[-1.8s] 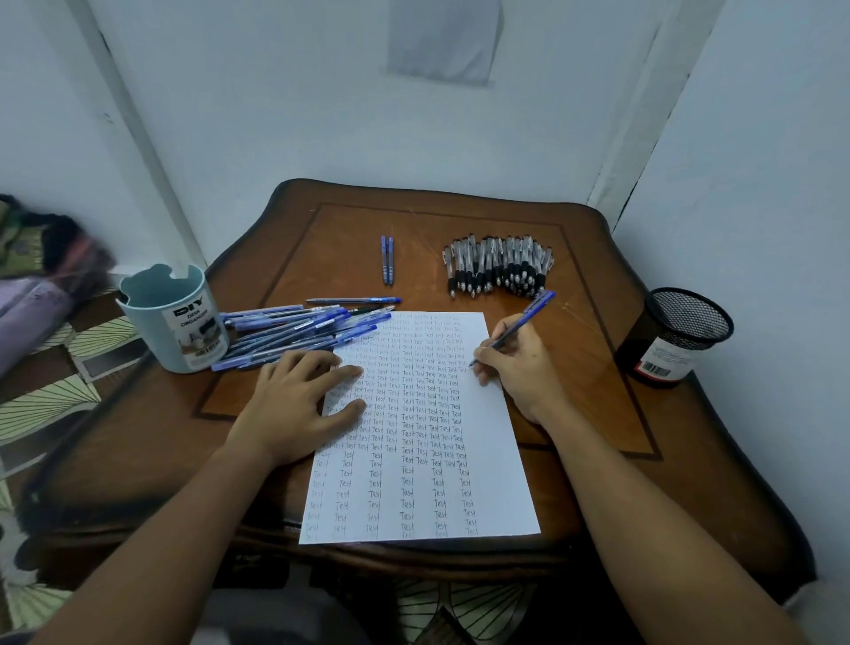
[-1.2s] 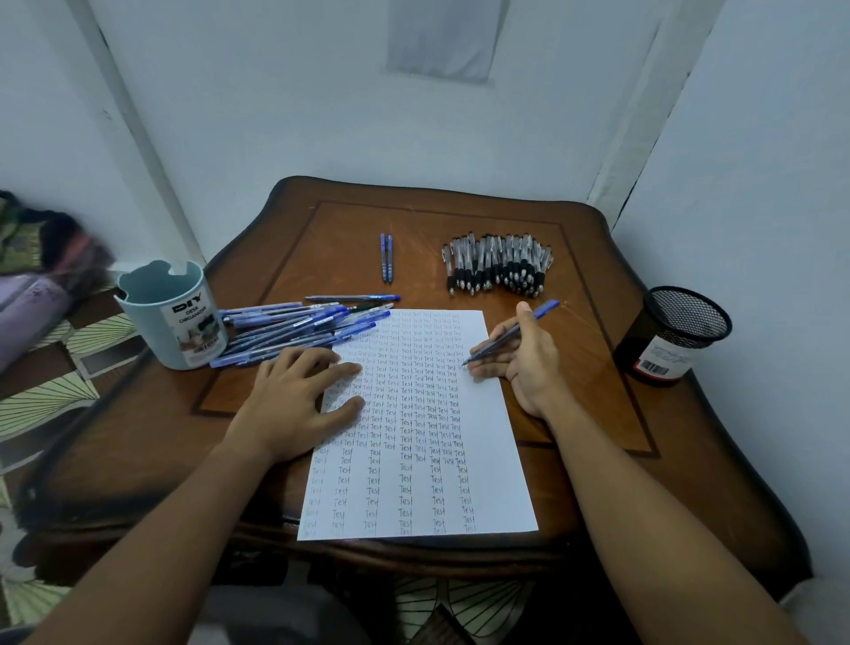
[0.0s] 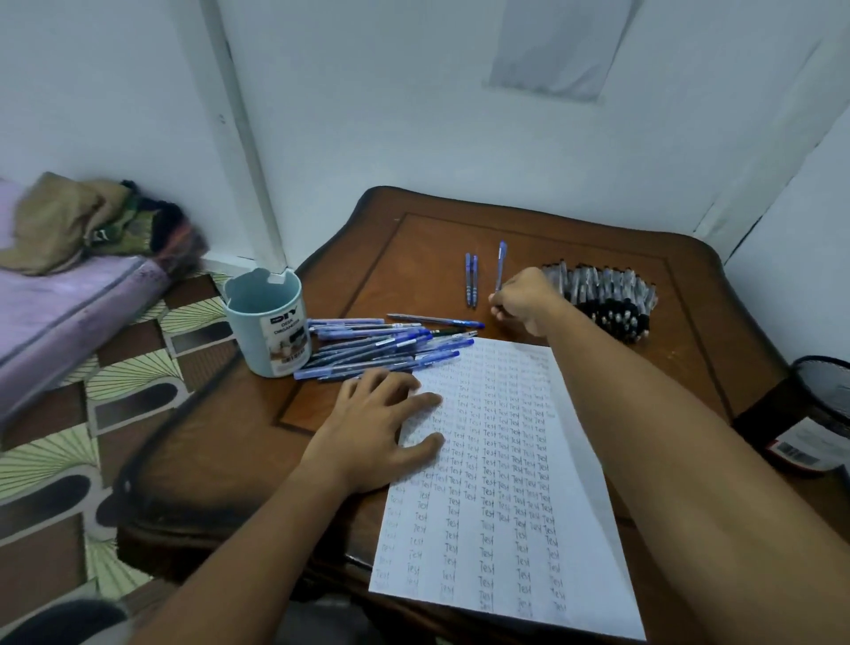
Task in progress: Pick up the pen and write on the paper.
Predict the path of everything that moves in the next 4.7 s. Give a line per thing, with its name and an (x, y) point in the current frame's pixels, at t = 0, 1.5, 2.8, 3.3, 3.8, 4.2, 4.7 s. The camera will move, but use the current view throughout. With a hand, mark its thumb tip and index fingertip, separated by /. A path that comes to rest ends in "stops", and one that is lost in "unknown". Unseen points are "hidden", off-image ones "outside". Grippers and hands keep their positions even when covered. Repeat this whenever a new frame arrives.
blue retractable pen: (501, 270) (476, 280) stops
blue retractable pen: (436, 321) (496, 309) (594, 383) (617, 394) (617, 400) (621, 400) (625, 401)
right hand: (493, 300)/(493, 304) (514, 293)/(507, 289) (555, 383)/(579, 366) (559, 407)/(581, 392) stops

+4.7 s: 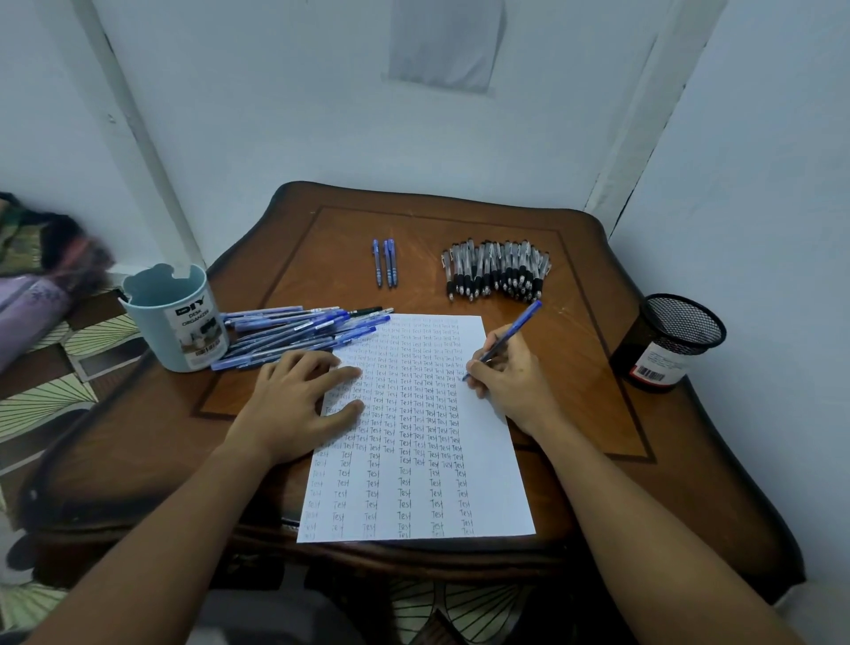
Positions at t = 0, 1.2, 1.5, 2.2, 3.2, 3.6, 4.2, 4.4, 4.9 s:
blue retractable pen: (503, 339) (508, 338) (512, 337) (412, 253) (396, 259) stops
light blue translucent pen: (270, 317) (270, 317) (270, 317) (270, 317) (270, 317) (270, 317) (270, 317) (270, 315) (271, 295)
right hand: (472, 363)/(485, 349) (519, 314)/(489, 342) (521, 315)/(491, 343) (411, 284)/(411, 287) (349, 272)/(351, 271) (297, 299)/(292, 300) (292, 303)/(286, 300) (291, 306)/(294, 305) (305, 296)/(302, 294)

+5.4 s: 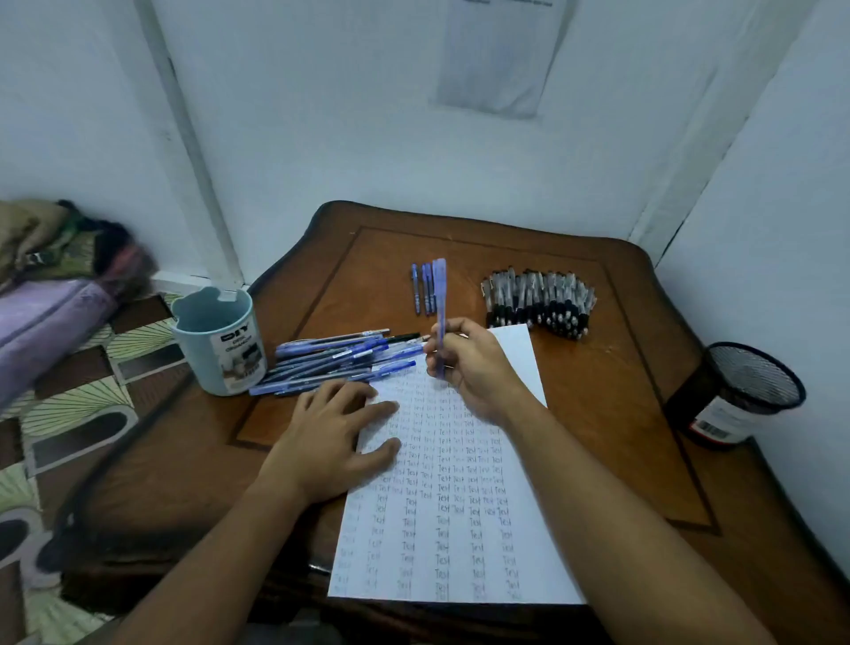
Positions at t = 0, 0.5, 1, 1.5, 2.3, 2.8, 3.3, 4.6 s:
light blue translucent pen: (441, 323) (504, 388) (503, 384) (516, 433) (553, 382) (556, 393) stops
light blue pen cap: (440, 275) (500, 338) (498, 357) (472, 386) stops
right hand: (436, 348)/(430, 336) (499, 364)/(485, 361) (502, 375)/(488, 371) (490, 410)/(494, 399) (525, 392)/(532, 389) (515, 416)/(535, 403) stops

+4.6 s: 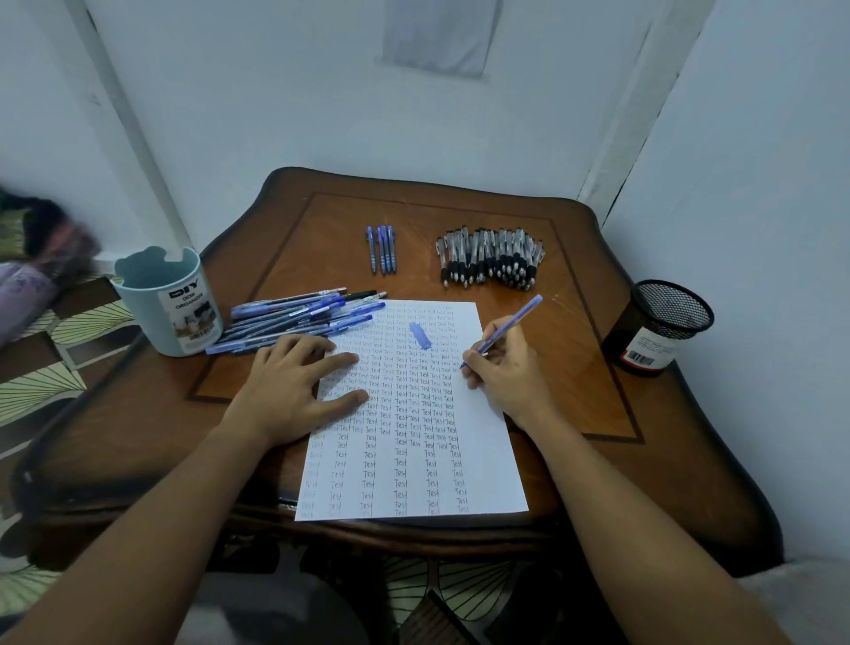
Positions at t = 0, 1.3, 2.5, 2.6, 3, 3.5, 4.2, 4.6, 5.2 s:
light blue translucent pen: (502, 331) (410, 347) (413, 359) (411, 359) (397, 363) (387, 374) (389, 334) (416, 318) (396, 231)
light blue pen cap: (420, 335) (377, 358) (359, 364) (358, 365) (364, 369) (361, 376) (352, 358) (384, 345) (395, 258)
left hand: (361, 392)/(356, 358) (349, 372)/(347, 332) (346, 374)/(345, 369) (348, 374)/(345, 371) (349, 378)/(347, 371) (351, 382)/(348, 374) (344, 371)/(337, 364) stops
right hand: (468, 354)/(484, 342) (396, 360)/(396, 349) (417, 363)/(410, 353) (418, 364)/(408, 355) (398, 365)/(385, 356) (400, 376)/(393, 373) (384, 335)/(404, 327) (406, 310)/(402, 318) (388, 254)/(392, 258)

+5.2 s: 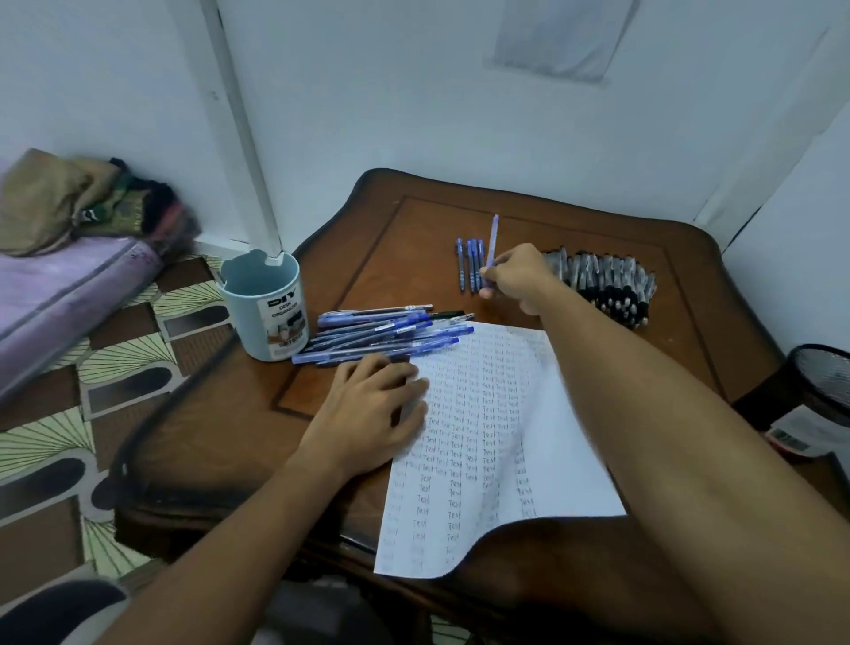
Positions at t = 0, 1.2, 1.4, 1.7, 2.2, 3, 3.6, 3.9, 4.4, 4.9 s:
light blue translucent pen: (491, 249) (476, 260) stops
clear pen with dark refill: (381, 310) (381, 310) (370, 310) (383, 294) (509, 332) (599, 420) (626, 410) (625, 397) (623, 403) (624, 404)
clear pen cap: hidden hidden hidden (353, 296) (502, 279) (527, 362) (506, 376) stops
right hand: (480, 273)/(484, 278) (391, 301)/(380, 305) (393, 302)/(386, 307) (411, 289)/(402, 290) (504, 314)/(493, 303) (551, 362)/(560, 372) (572, 405)/(559, 397) (576, 404)/(583, 397) (560, 418)/(579, 406) (561, 414)/(579, 403)

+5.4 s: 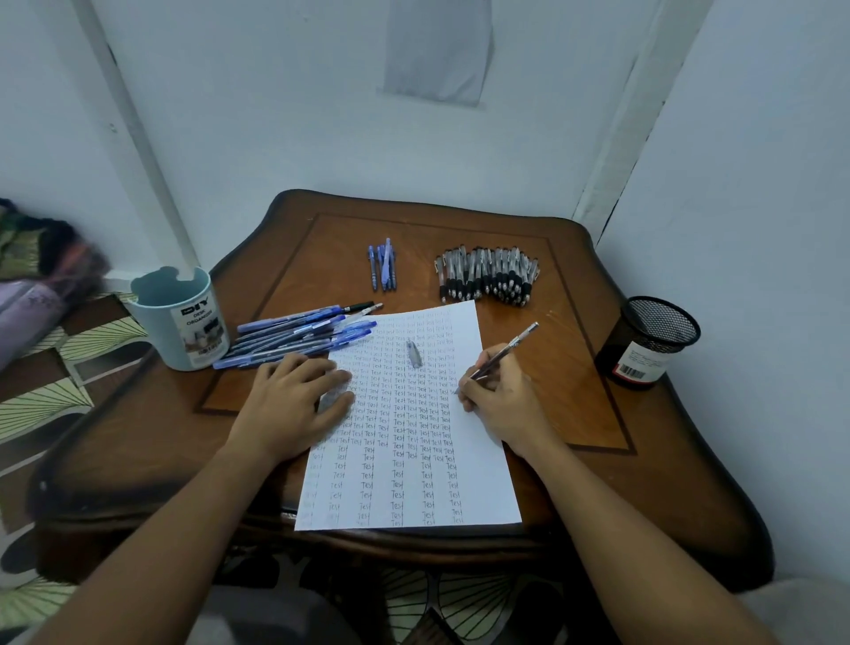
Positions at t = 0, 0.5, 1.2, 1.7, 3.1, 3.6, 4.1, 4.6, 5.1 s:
clear pen with dark refill: (498, 358) (506, 356) (485, 353) (419, 359) (414, 377) (396, 374) (392, 355) (401, 343) (423, 274)
clear pen cap: (413, 354) (413, 354) (413, 354) (392, 361) (360, 379) (363, 381) (356, 373) (365, 368) (419, 306)
right hand: (465, 381)/(477, 370) (470, 380)/(482, 366) (461, 345)/(451, 341) (406, 362)/(404, 357) (420, 387)/(412, 374) (398, 373)/(391, 371) (397, 350)/(434, 326) (390, 340)/(389, 346) (414, 298)/(411, 295)

